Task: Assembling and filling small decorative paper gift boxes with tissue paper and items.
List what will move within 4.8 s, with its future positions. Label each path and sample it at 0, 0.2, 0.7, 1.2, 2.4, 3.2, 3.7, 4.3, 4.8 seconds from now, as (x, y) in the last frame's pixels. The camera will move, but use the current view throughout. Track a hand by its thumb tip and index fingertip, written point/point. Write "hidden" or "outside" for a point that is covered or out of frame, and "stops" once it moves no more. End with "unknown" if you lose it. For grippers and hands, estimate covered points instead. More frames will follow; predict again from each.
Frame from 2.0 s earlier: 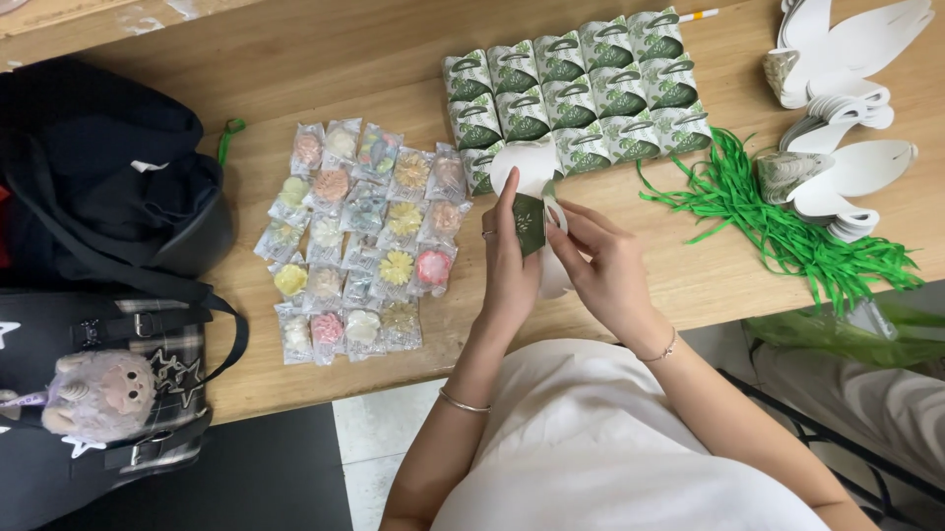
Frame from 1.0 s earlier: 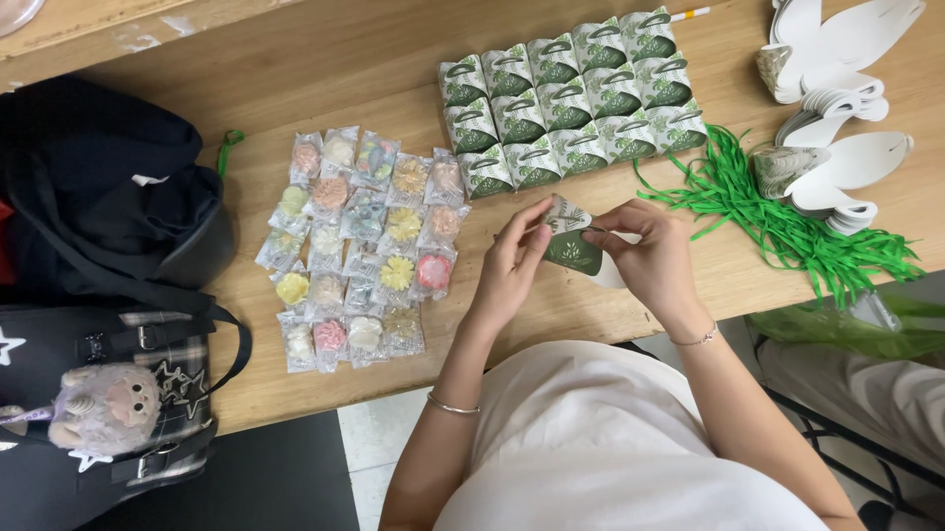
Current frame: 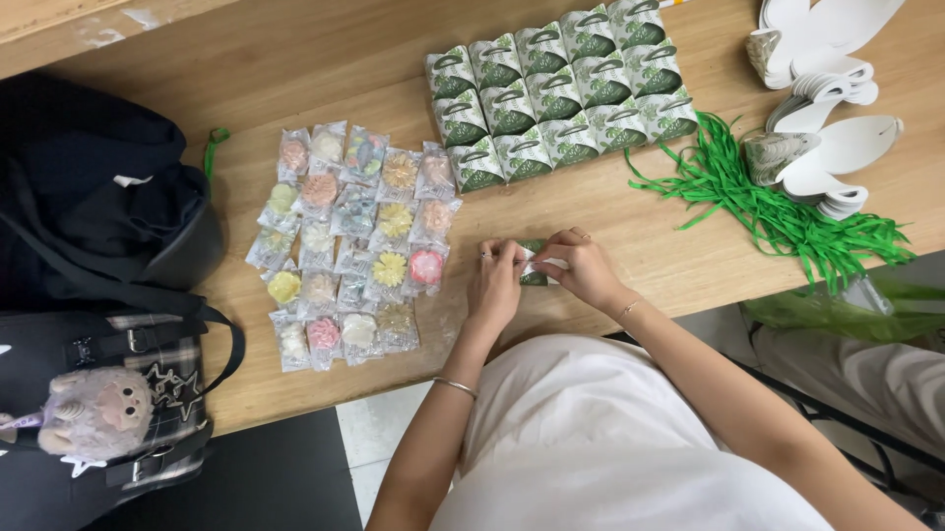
green and white paper gift box: (533, 264) (531, 260) (527, 262) (513, 260) (493, 201) (501, 198) stops
green and white paper gift box: (809, 155) (809, 155) (809, 155) (809, 155) (809, 155) (876, 147) (895, 134) (778, 188) (572, 261)
left hand: (521, 266)/(518, 256) (518, 262)/(510, 254) (516, 265)/(513, 259) (504, 271)/(503, 265) (447, 356)/(448, 351) (594, 311)/(594, 304) (633, 306)/(629, 298) (638, 306)/(628, 300) (458, 285)/(451, 284)
right hand: (538, 269)/(537, 259) (546, 265)/(545, 249) (544, 271)/(541, 243) (517, 269)/(513, 262) (501, 211)/(486, 191) (848, 144)/(870, 135) (824, 149)/(834, 160) (689, 227)/(695, 226) (526, 304)/(526, 292)

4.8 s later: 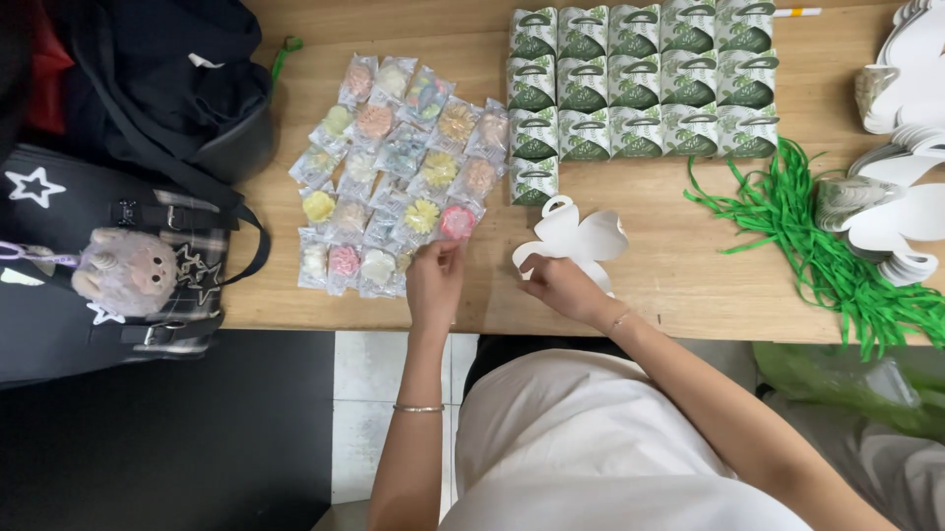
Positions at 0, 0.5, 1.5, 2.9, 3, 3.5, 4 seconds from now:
green and white paper gift box: (571, 248) (533, 227) (548, 222) (588, 185) (599, 182) (595, 160) (613, 169)
wrapped bright pink flower piece: (456, 223) (465, 217) (578, 232) (579, 202) (586, 198) hidden hidden
left hand: (461, 248)/(456, 246) (473, 228)/(441, 210) (533, 242)/(521, 228) (580, 198)/(573, 184) (590, 196)/(577, 170) (606, 212)/(569, 142) (614, 235)/(549, 147)
right hand: (522, 284)/(526, 274) (570, 286)/(568, 280) (597, 234)/(587, 230) (632, 230)/(636, 215) (628, 222)/(629, 208) (600, 208)/(613, 178) (632, 209)/(632, 196)

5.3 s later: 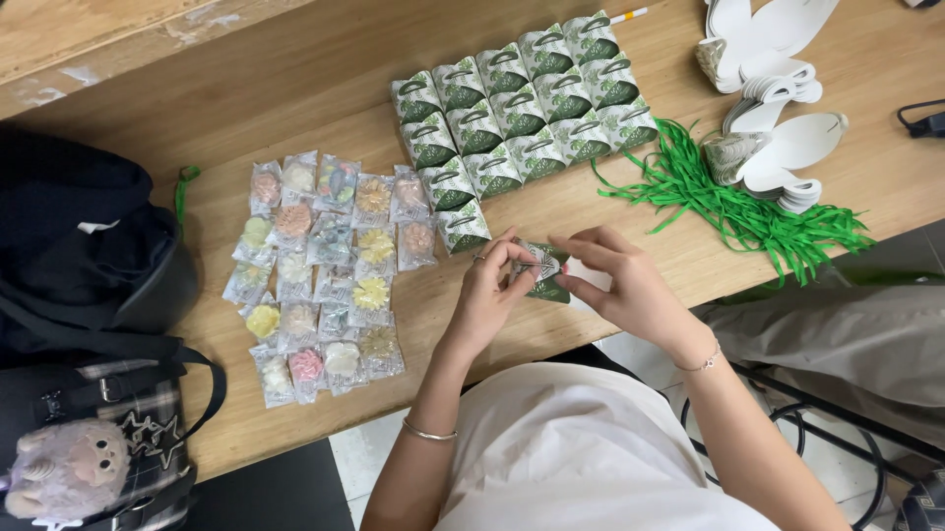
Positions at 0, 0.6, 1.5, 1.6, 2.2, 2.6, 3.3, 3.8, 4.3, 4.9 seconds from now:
green and white paper gift box: (545, 271) (554, 265) (536, 254) (535, 255) (552, 263) (545, 272) (494, 325) (481, 333) (498, 232) (515, 221)
left hand: (535, 272)/(528, 263) (540, 267)/(532, 261) (531, 261)/(528, 249) (529, 262)/(527, 249) (556, 283)/(553, 234) (544, 288)/(536, 285) (485, 328)/(474, 320) (478, 337)/(466, 306) (447, 373)/(436, 352) (478, 370)/(471, 349)
right hand: (563, 283)/(554, 251) (559, 276)/(553, 249) (563, 277)/(555, 236) (562, 276)/(556, 235) (563, 278)/(569, 266) (559, 289)/(563, 277) (509, 324)/(508, 319) (495, 339)/(487, 330) (515, 223)/(505, 219) (630, 217)/(642, 192)

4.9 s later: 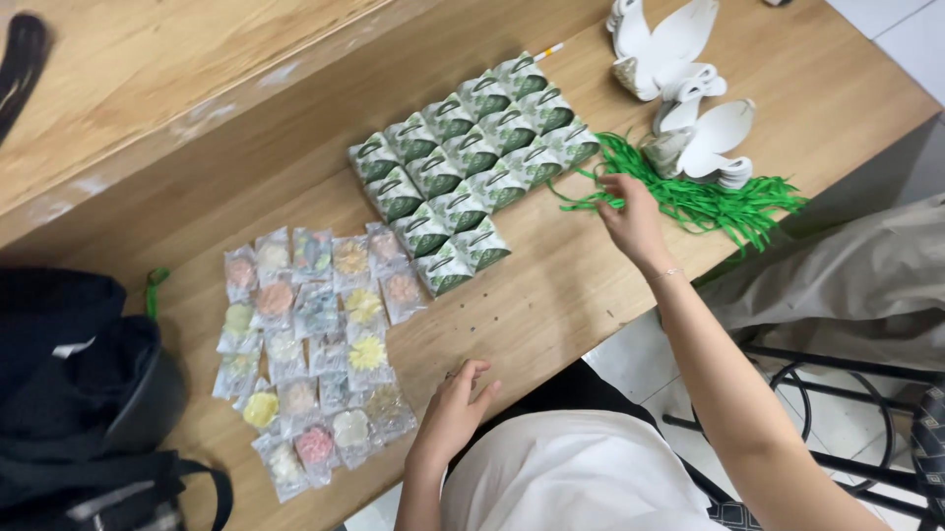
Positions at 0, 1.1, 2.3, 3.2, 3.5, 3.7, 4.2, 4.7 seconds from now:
green and white paper gift box: (694, 143) (745, 107) (511, 311) (501, 305) (501, 305) (501, 305) (515, 312) (535, 285)
wrapped peach flower piece: (402, 291) (402, 291) (416, 275) (452, 316) (477, 333) (518, 339) (524, 304) (525, 285)
left hand: (497, 383)/(484, 367) (601, 304)/(573, 295) (442, 275)/(400, 272) (480, 328)/(446, 312) (479, 343)/(480, 334) (520, 346)/(505, 337) (514, 313)/(476, 281) (532, 294)/(531, 278)
right hand: (596, 204)/(600, 179) (755, 99)/(757, 113) (528, 347)/(522, 340) (480, 307)/(473, 306) (504, 322)/(505, 325) (542, 328)/(539, 324) (526, 295)/(527, 292) (534, 275)/(524, 271)

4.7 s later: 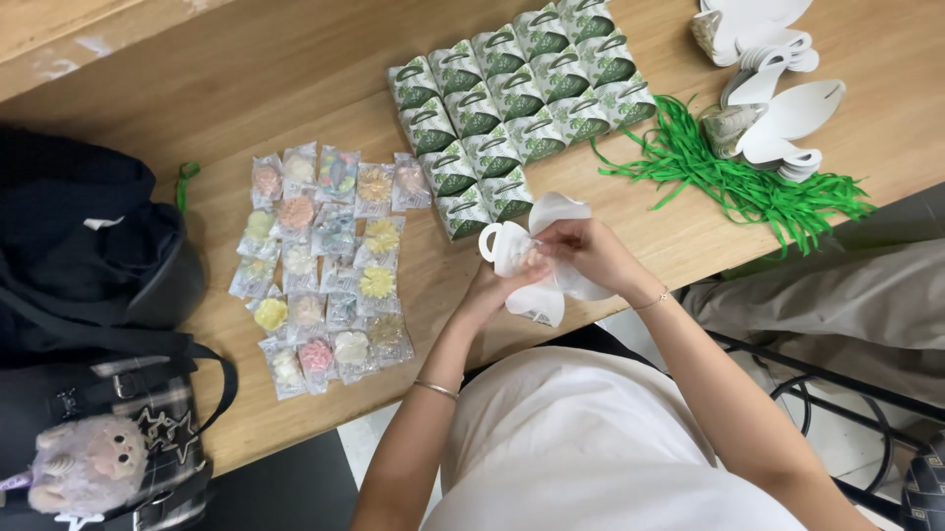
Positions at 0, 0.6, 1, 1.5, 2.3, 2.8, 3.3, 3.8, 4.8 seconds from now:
green and white paper gift box: (542, 263) (527, 208) (525, 206) (547, 211) (553, 231) (546, 232) (535, 211) (540, 200) (572, 225)
wrapped peach flower piece: (534, 260) (512, 207) hidden hidden hidden hidden (562, 205) hidden hidden
left hand: (539, 270)/(543, 254) (524, 211)/(499, 184) (535, 232)/(505, 159) (555, 241)/(476, 185) (532, 211)/(542, 192) (529, 218)/(527, 213) (503, 202)/(503, 201) (528, 210)/(530, 202) (553, 230)/(542, 233)
right hand: (546, 251)/(537, 245) (585, 209)/(581, 196) (551, 221)/(547, 210) (583, 201)/(579, 187) (574, 211)/(574, 203) (544, 236)/(548, 210) (606, 217)/(645, 143) (575, 229)/(568, 199) (579, 236)/(580, 225)

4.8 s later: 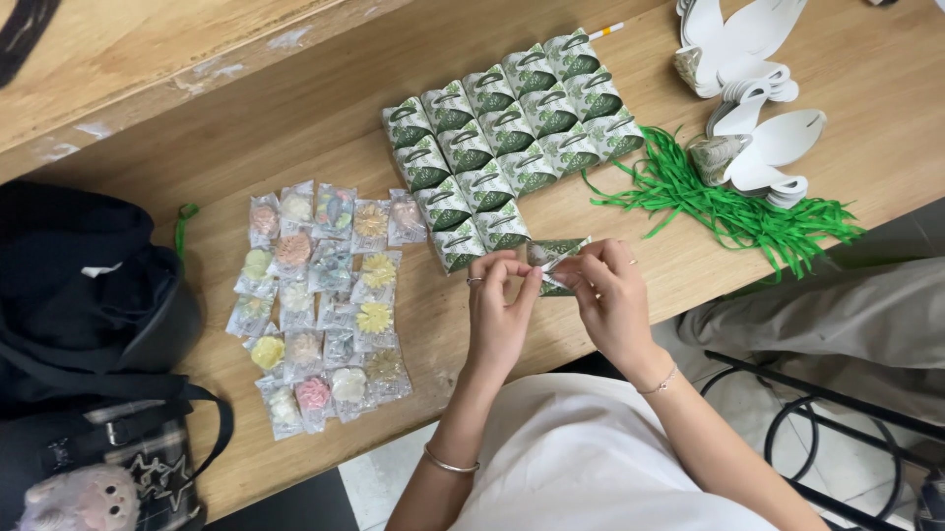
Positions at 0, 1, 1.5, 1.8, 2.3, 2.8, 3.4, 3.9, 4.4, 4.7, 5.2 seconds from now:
green and white paper gift box: (555, 267) (556, 293) (555, 293) (530, 226) (547, 221) stops
green and white paper gift box: (750, 150) (750, 150) (750, 150) (750, 150) (750, 150) (774, 163) (847, 139) (548, 300) (497, 335) (488, 328) (490, 303)
left hand: (538, 271)/(528, 272) (532, 288)/(522, 270) (521, 325)/(484, 300) (485, 363)/(460, 342) (493, 364)/(473, 341) (566, 337)/(551, 319) (561, 347)/(546, 331) (510, 380)/(490, 370) (446, 387)/(433, 374) (419, 266)/(406, 260) (428, 206)/(388, 186)
right hand: (563, 277)/(563, 267) (567, 288)/(571, 283) (572, 288)/(560, 284) (541, 222)/(535, 218) (570, 229)/(579, 188) (732, 171)/(746, 162) (858, 137)/(855, 144) (505, 348)/(507, 324) (512, 358)/(510, 345) (537, 358)/(538, 343) (546, 379)/(548, 363)

